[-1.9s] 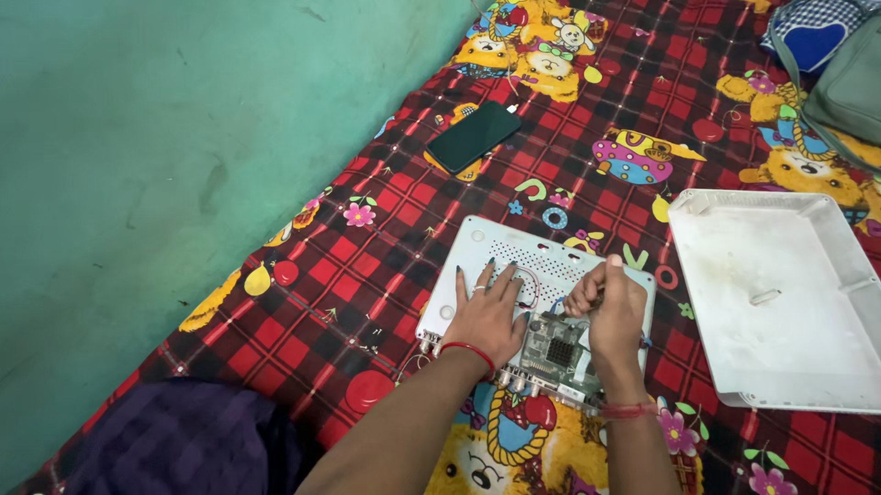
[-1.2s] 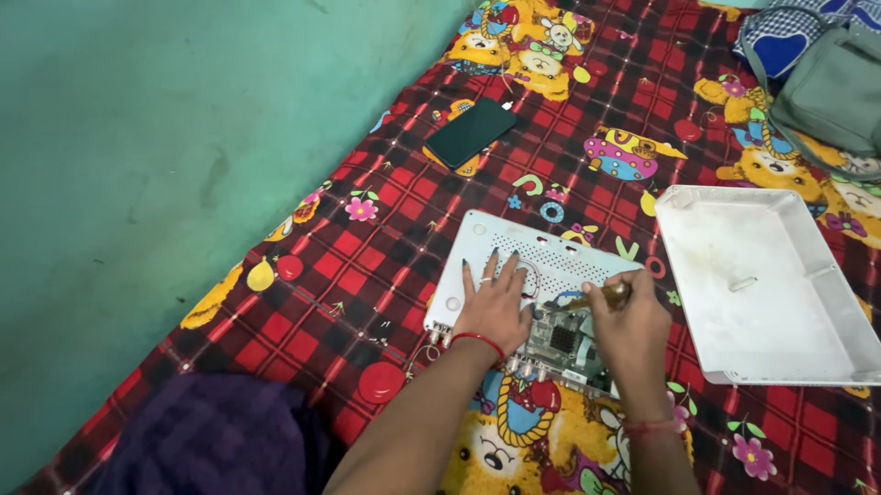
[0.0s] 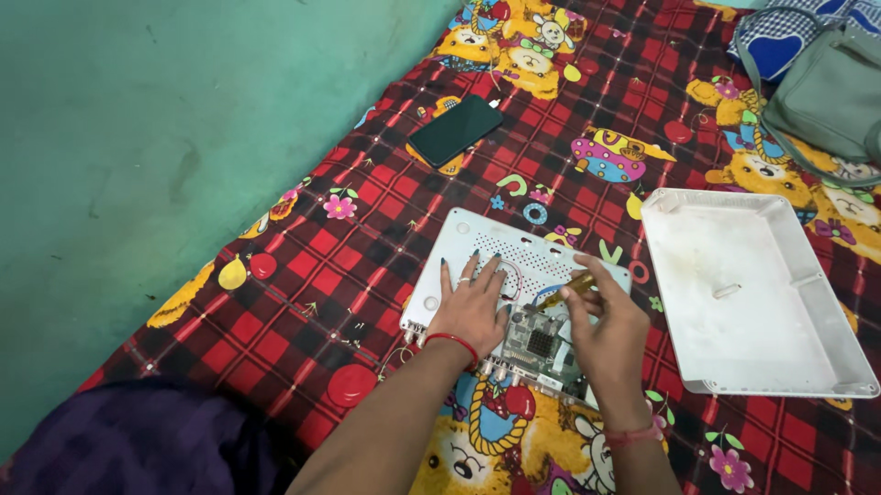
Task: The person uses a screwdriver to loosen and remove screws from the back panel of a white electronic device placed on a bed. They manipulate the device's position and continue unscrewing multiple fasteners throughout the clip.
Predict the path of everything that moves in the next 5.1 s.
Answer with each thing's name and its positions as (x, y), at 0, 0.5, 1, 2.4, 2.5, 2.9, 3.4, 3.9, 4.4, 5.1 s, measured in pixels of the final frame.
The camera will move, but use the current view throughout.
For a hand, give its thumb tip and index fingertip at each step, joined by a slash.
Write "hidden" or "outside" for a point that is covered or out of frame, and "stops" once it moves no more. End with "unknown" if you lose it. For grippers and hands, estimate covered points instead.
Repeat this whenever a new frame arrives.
right hand: (564, 290)/(577, 255) (562, 285)/(572, 252) (579, 284)/(585, 268) (576, 287)/(590, 265) (570, 287)/(583, 266) (564, 285)/(573, 260) (586, 276)/(595, 260) (571, 282)/(588, 260) (567, 280)/(589, 269) (567, 283)/(576, 260)

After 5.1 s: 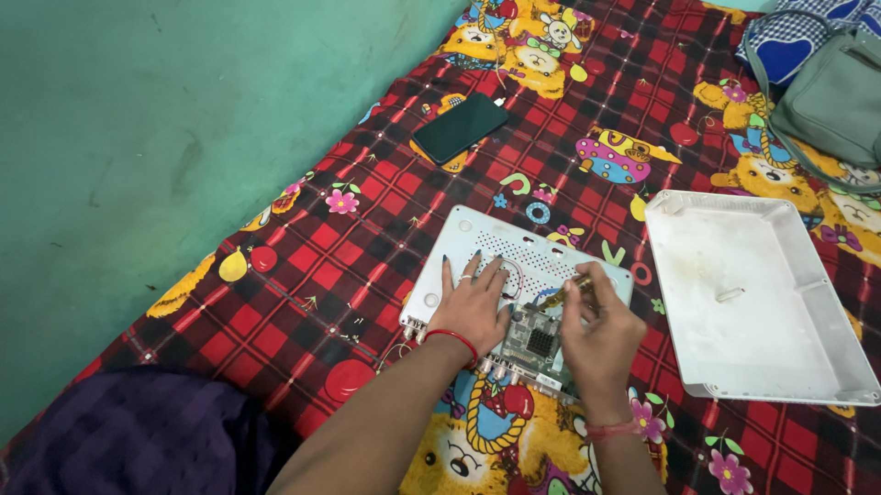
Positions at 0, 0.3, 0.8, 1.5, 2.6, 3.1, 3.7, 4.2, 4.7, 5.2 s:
right hand: (569, 285)/(578, 261) (557, 284)/(561, 254) (574, 285)/(576, 255) (570, 284)/(579, 256) (566, 286)/(580, 264) (565, 286)/(578, 266) (565, 285)/(579, 267) (561, 285)/(575, 269) (565, 286)/(580, 272) (561, 306)/(564, 298)

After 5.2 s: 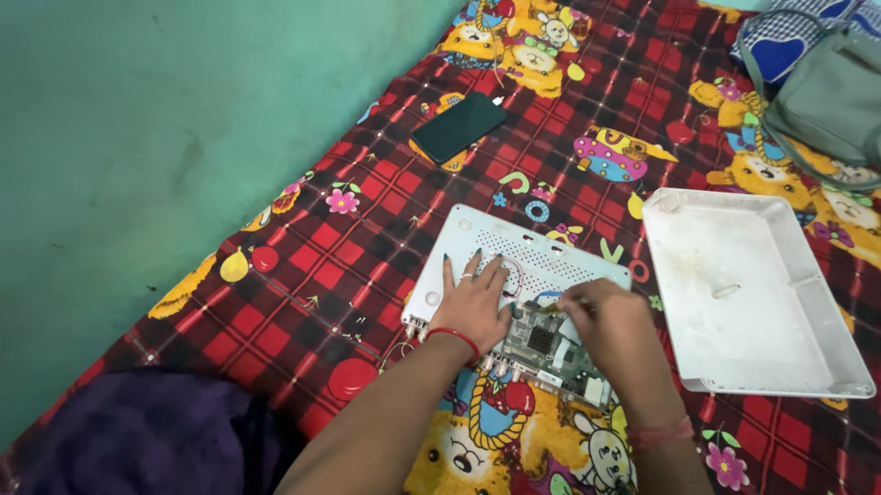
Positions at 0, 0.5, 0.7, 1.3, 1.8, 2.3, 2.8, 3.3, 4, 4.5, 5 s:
yellow-handled screwdriver: (556, 307) (530, 303) (539, 301) (532, 304) (531, 308) (530, 311) (541, 317) (550, 321) (531, 313) (552, 321) (549, 317)
right hand: (563, 303)/(566, 295) (553, 298)/(561, 303) (555, 303)/(566, 308) (553, 303)/(555, 301) (559, 310)/(566, 308) (558, 320)/(567, 324) (546, 326)/(552, 319) (550, 327)/(562, 349) (554, 324)/(557, 319) (569, 328)/(582, 328) (564, 323)/(578, 327)

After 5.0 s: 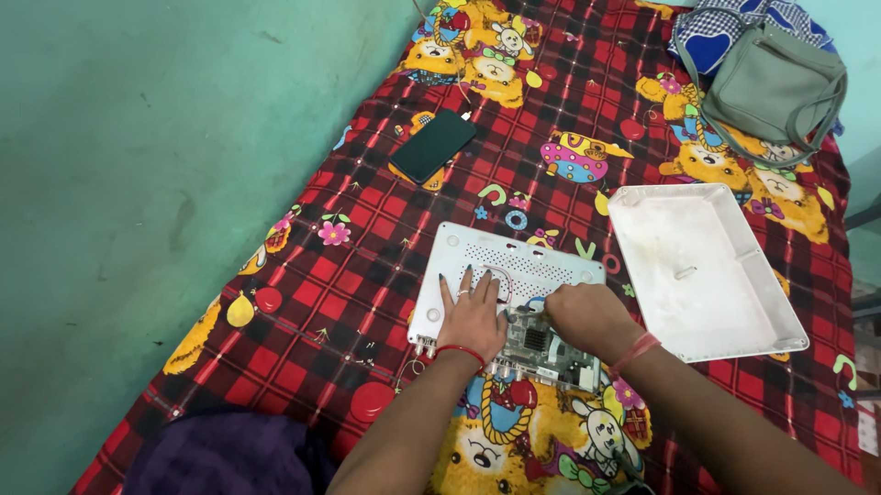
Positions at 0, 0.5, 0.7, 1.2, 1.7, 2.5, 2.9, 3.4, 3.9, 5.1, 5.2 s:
yellow-handled screwdriver: (540, 312) (537, 311) (536, 311) (524, 310) hidden hidden (522, 309) (522, 308) (579, 322) (598, 314) (588, 314)
right hand: (553, 316)/(565, 318) (552, 315)/(560, 317) (552, 314)/(561, 317) (547, 314)/(558, 319) (540, 306)/(542, 297) (535, 303)/(545, 308) (545, 316)/(555, 321) (545, 307)/(555, 310) (583, 332)/(586, 328) (601, 315)/(611, 307) (592, 316)/(601, 306)

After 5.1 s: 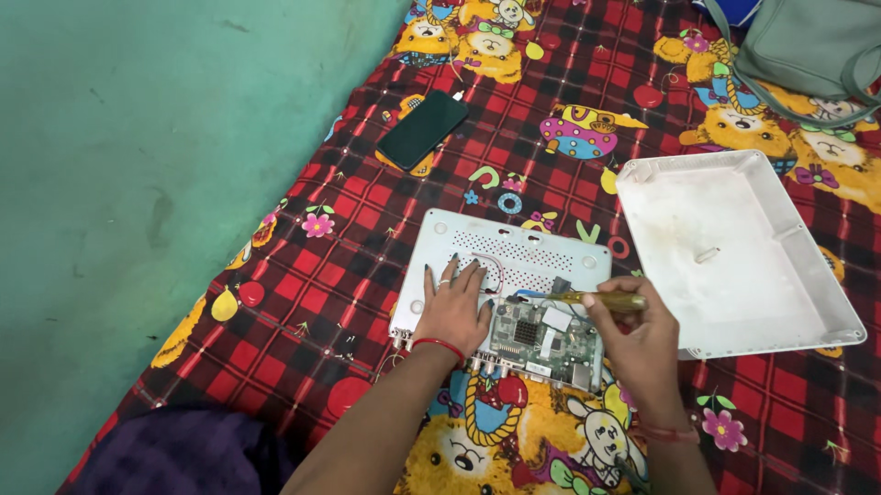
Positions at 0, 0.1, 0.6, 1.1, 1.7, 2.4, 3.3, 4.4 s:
yellow-handled screwdriver: (585, 298) (574, 299) (553, 299) (545, 297) (541, 299) (540, 298) (542, 299) (521, 294)
right hand: (587, 299)/(600, 291) (577, 301)/(589, 290) (555, 304)/(565, 284) (547, 302)/(558, 282) (538, 304)/(548, 286) (538, 302)/(547, 286) (536, 298)/(545, 287) (572, 241)/(557, 281)

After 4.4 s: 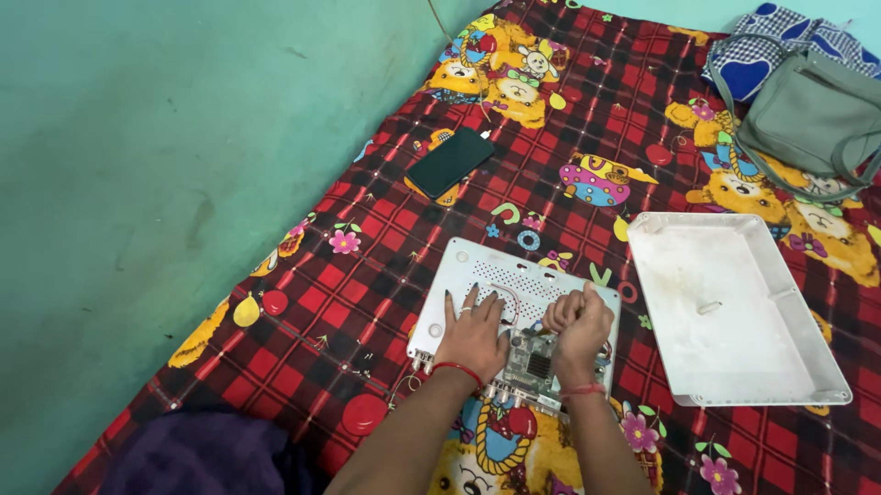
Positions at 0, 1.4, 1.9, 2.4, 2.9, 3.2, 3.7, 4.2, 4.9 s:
right hand: (595, 282)/(578, 319) (584, 300)/(565, 319) (594, 299)/(577, 321) (598, 299)/(580, 321) (593, 299)/(579, 321) (583, 297)/(571, 317) (592, 293)/(575, 323) (571, 272)/(572, 309) (591, 274)/(577, 310)

